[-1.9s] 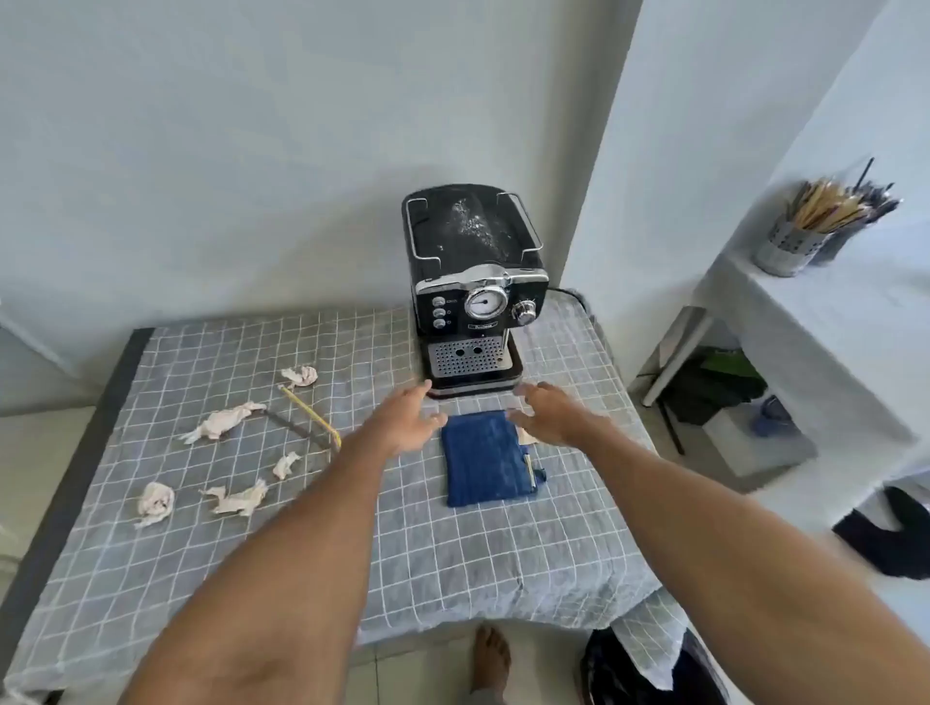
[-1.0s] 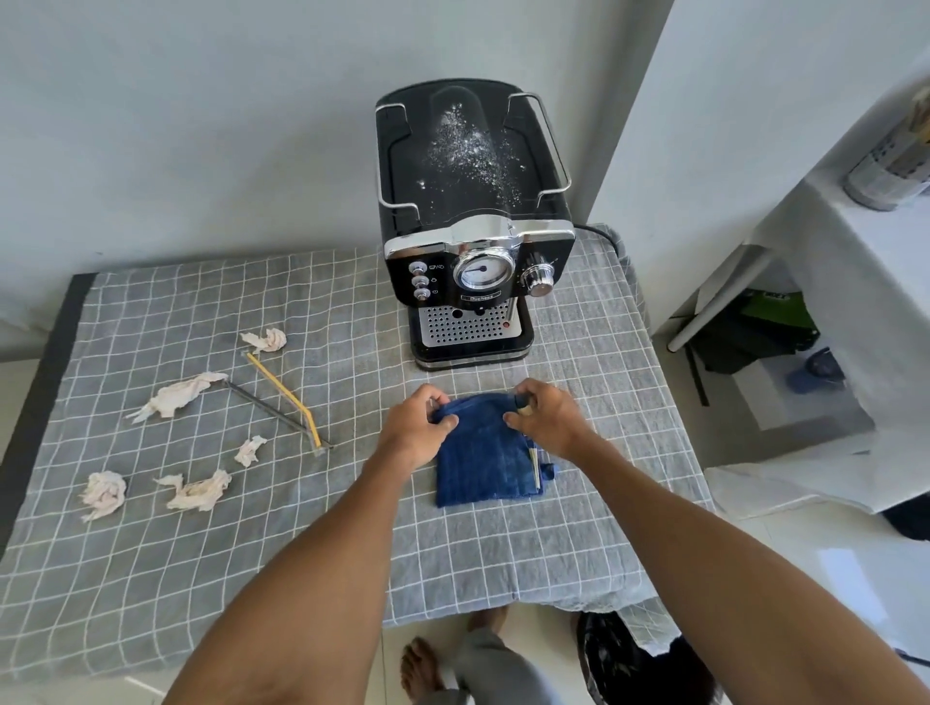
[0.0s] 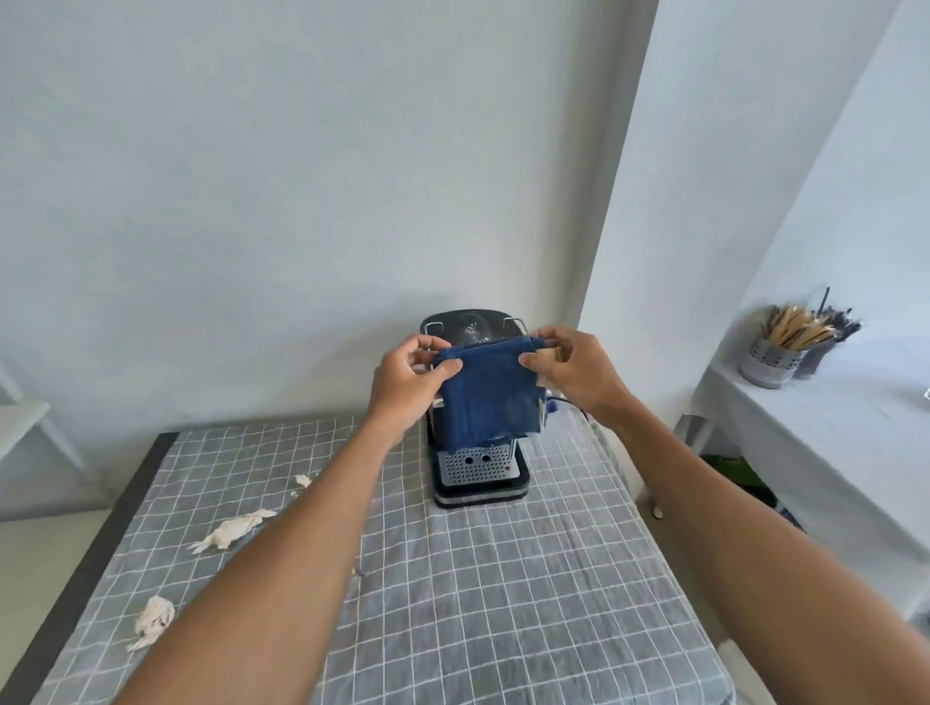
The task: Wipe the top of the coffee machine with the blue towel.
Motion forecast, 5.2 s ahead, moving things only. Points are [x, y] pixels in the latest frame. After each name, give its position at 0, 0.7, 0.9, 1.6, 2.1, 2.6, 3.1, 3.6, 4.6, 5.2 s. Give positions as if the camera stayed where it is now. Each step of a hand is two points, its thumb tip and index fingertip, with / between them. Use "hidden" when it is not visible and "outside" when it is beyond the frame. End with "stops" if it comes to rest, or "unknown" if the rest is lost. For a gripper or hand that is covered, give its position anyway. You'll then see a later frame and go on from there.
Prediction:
blue towel: [488, 391] [472, 353] [464, 344] [462, 324] [460, 327] [468, 324] [465, 316] [474, 329] [464, 338] [465, 350]
left hand: [462, 363]/[451, 350] [442, 309]/[432, 319] [428, 317]/[426, 325] [428, 326]/[420, 315] [427, 325]/[421, 314] [426, 325]/[418, 315] [425, 326]/[416, 318] [426, 326]/[423, 320] [425, 326]/[417, 323] [423, 326]/[410, 329]
right hand: [525, 359]/[525, 349] [467, 332]/[466, 320] [454, 345]/[460, 322] [455, 328]/[466, 305] [453, 335]/[465, 312] [459, 336]/[478, 313] [455, 321]/[480, 304] [463, 334]/[488, 312] [457, 341]/[458, 319] [457, 362]/[461, 340]

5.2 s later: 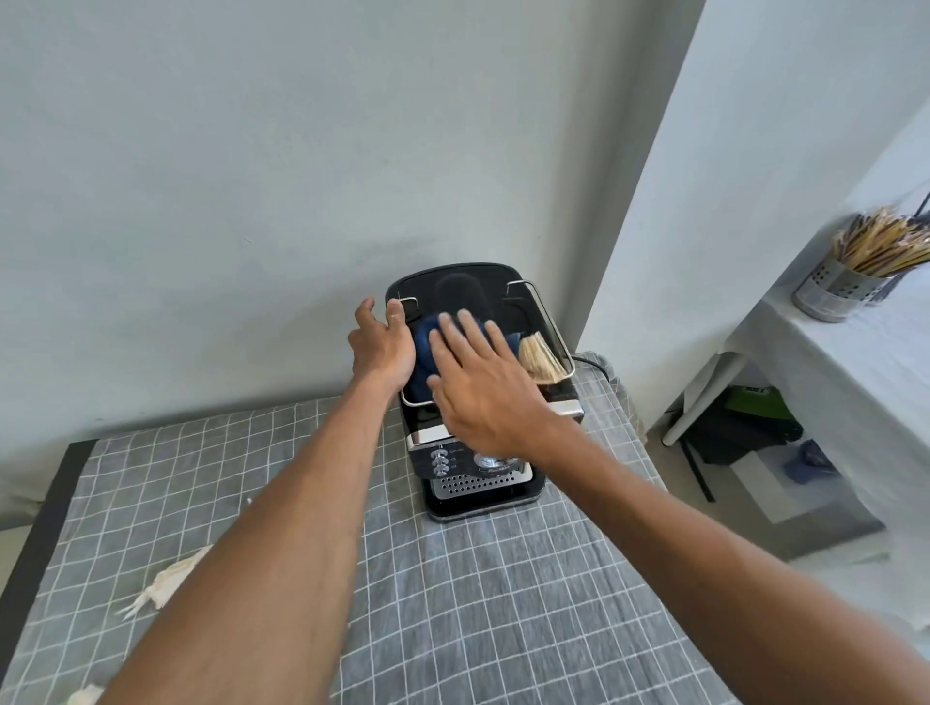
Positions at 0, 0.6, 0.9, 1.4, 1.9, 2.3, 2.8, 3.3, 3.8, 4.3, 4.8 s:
blue towel: [450, 358] [464, 374] [464, 377] [466, 366] [467, 328] [468, 338] [463, 313] [466, 320] [461, 317] [471, 351] [459, 348]
right hand: [439, 374]/[444, 328] [464, 361]/[482, 323] [469, 374]/[484, 358] [467, 381]/[495, 335] [448, 324]/[485, 276] [457, 347]/[489, 297] [442, 309]/[469, 264] [451, 302]/[456, 269] [438, 305]/[460, 262] [460, 358]/[486, 299] [434, 342]/[432, 292]

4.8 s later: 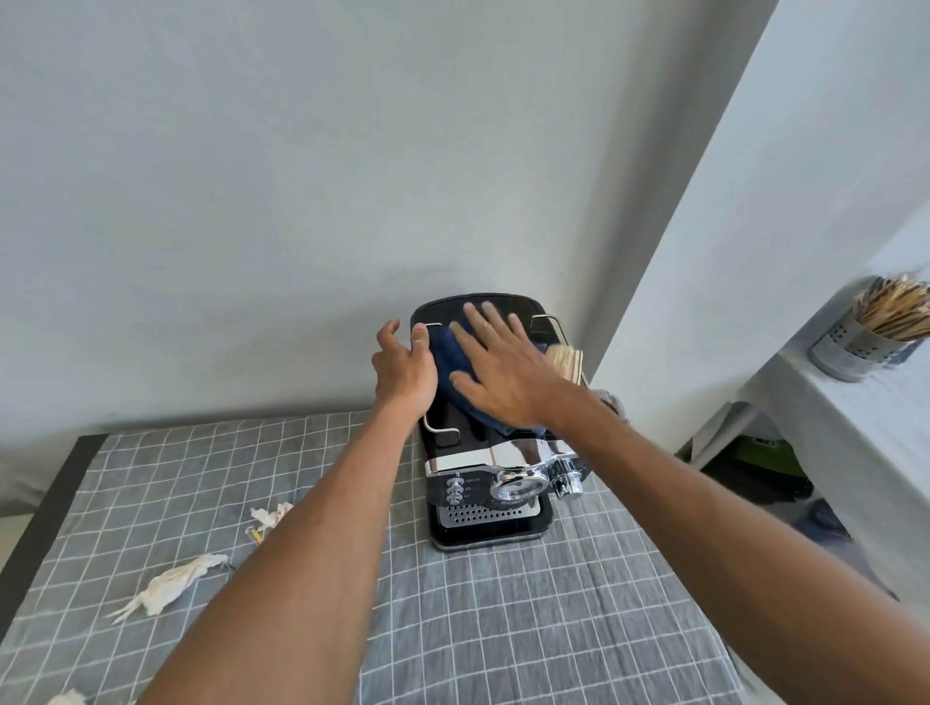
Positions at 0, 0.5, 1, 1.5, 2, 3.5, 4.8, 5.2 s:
blue towel: [480, 378] [485, 395] [489, 427] [488, 407] [489, 390] [499, 399] [529, 397] [502, 397]
right hand: [456, 370]/[457, 321] [462, 391]/[467, 332] [469, 438]/[464, 355] [471, 417]/[470, 332] [470, 389]/[471, 315] [465, 408]/[467, 348] [534, 429]/[503, 344] [466, 413]/[475, 346]

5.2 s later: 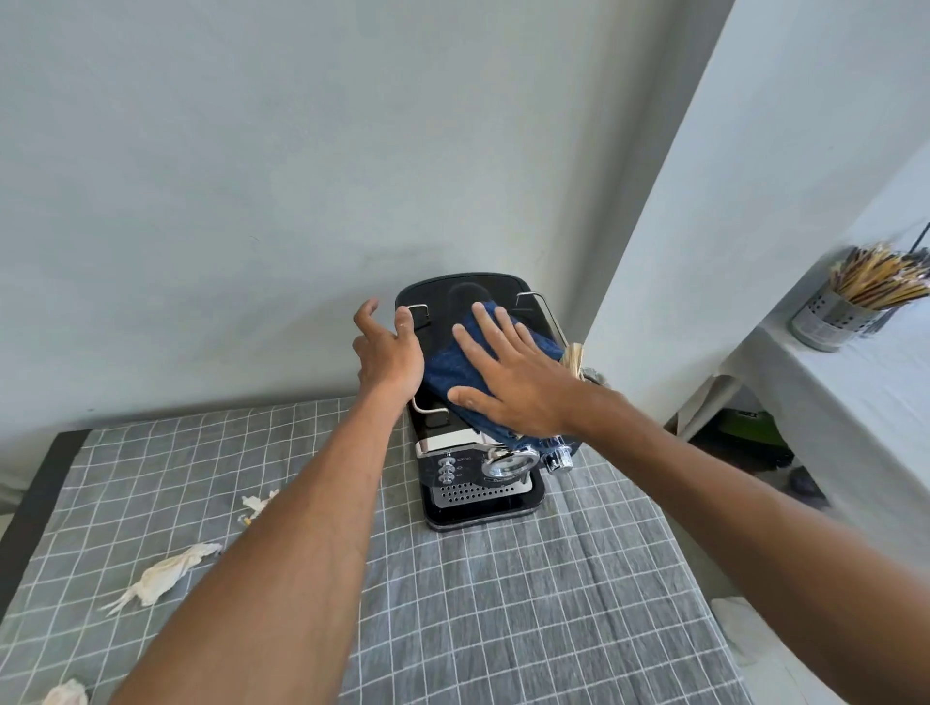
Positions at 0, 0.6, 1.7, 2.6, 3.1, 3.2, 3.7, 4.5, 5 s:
blue towel: [488, 375] [500, 387] [495, 390] [475, 333] [477, 353] [467, 333] [495, 387] [484, 354] [502, 351]
left hand: [397, 310]/[376, 307] [400, 309]/[395, 299] [403, 312]/[414, 312] [405, 310]/[395, 307] [405, 312]/[397, 311] [405, 311]/[402, 307] [406, 311]/[421, 304] [456, 333]/[431, 334] [458, 318]/[451, 301]
right hand: [452, 391]/[460, 325] [493, 394]/[490, 339] [481, 418]/[474, 359] [442, 330]/[443, 275] [458, 341]/[454, 296] [458, 311]/[460, 268] [486, 384]/[473, 333] [480, 315]/[477, 284] [525, 306]/[516, 298]

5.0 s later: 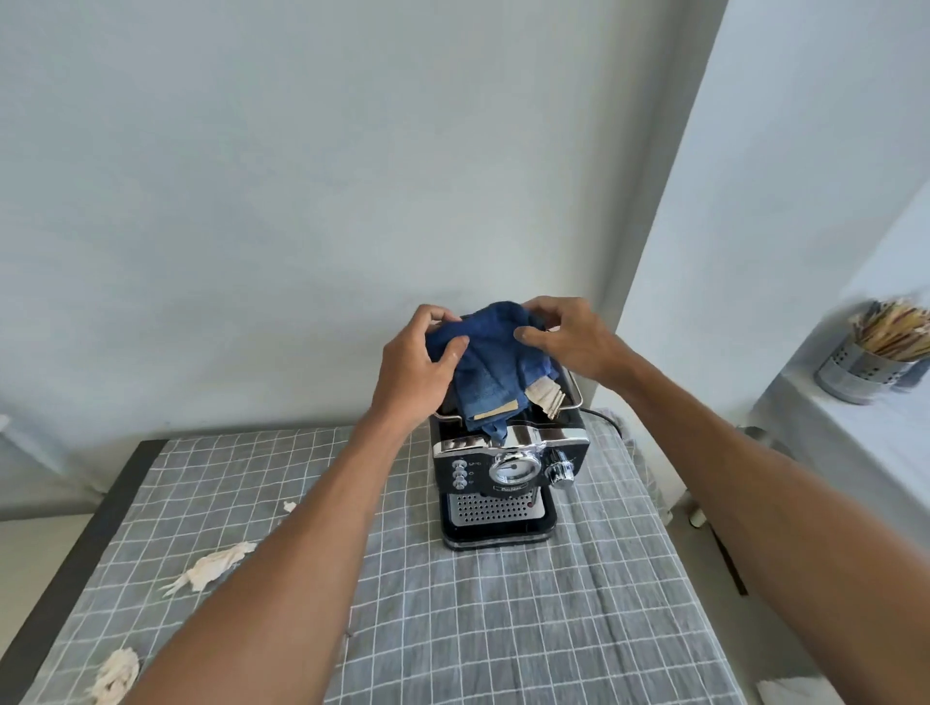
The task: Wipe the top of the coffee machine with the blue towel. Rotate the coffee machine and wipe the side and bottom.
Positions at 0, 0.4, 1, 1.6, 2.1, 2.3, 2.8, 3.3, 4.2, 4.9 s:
blue towel: [494, 365] [489, 403] [510, 642] stops
black coffee machine: [503, 436] [503, 436] [503, 436] [503, 436] [503, 436] [503, 436] [503, 436] [503, 436] [497, 424] [475, 422]
left hand: [462, 340]/[457, 326] [447, 364]/[427, 341] [466, 593]/[454, 579] [472, 608]/[462, 581] [462, 597]/[448, 571] [455, 586]/[435, 557] [451, 436]/[428, 413] [456, 371]/[426, 352] [452, 373]/[443, 364] [435, 355]/[427, 347]
right hand: [519, 334]/[513, 327] [542, 351]/[535, 342] [551, 581]/[545, 566] [547, 595]/[545, 593] [552, 583]/[550, 574] [563, 583]/[559, 572] [581, 461]/[571, 457] [557, 357]/[566, 338] [558, 349]/[561, 378] [523, 380]/[537, 406]

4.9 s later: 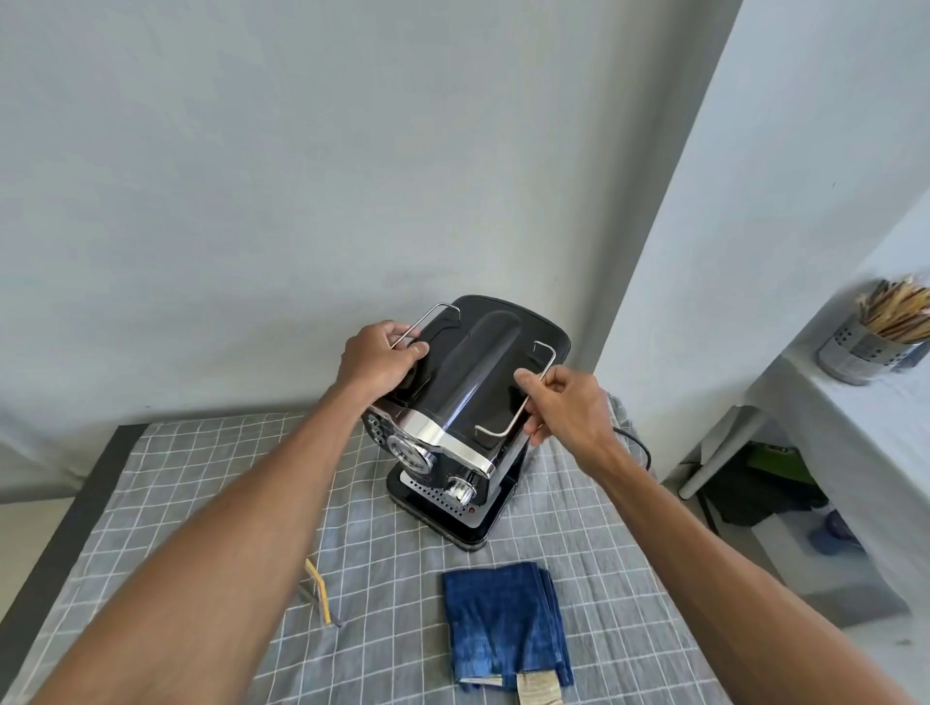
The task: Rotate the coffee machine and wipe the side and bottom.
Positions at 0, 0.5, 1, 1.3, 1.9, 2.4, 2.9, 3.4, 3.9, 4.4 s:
blue towel: [506, 627] [506, 627] [506, 627] [506, 627] [506, 627] [503, 630] [570, 469] [492, 452] [460, 457] [450, 448]
left hand: [424, 342]/[416, 333] [408, 357]/[389, 378] [412, 328]/[391, 338] [422, 332]/[406, 336] [479, 372]/[462, 336] [480, 369]/[462, 333] [478, 370]/[463, 333] [475, 371]/[462, 334] [475, 368]/[462, 334] [468, 369]/[459, 334]
right hand: [519, 373]/[534, 399] [539, 329]/[547, 371] [531, 354]/[530, 397] [538, 361]/[534, 403] [503, 562]/[504, 542] [507, 606]/[515, 583] [590, 463]/[612, 444] [455, 475]/[477, 431] [420, 495]/[432, 442] [413, 477]/[415, 425]

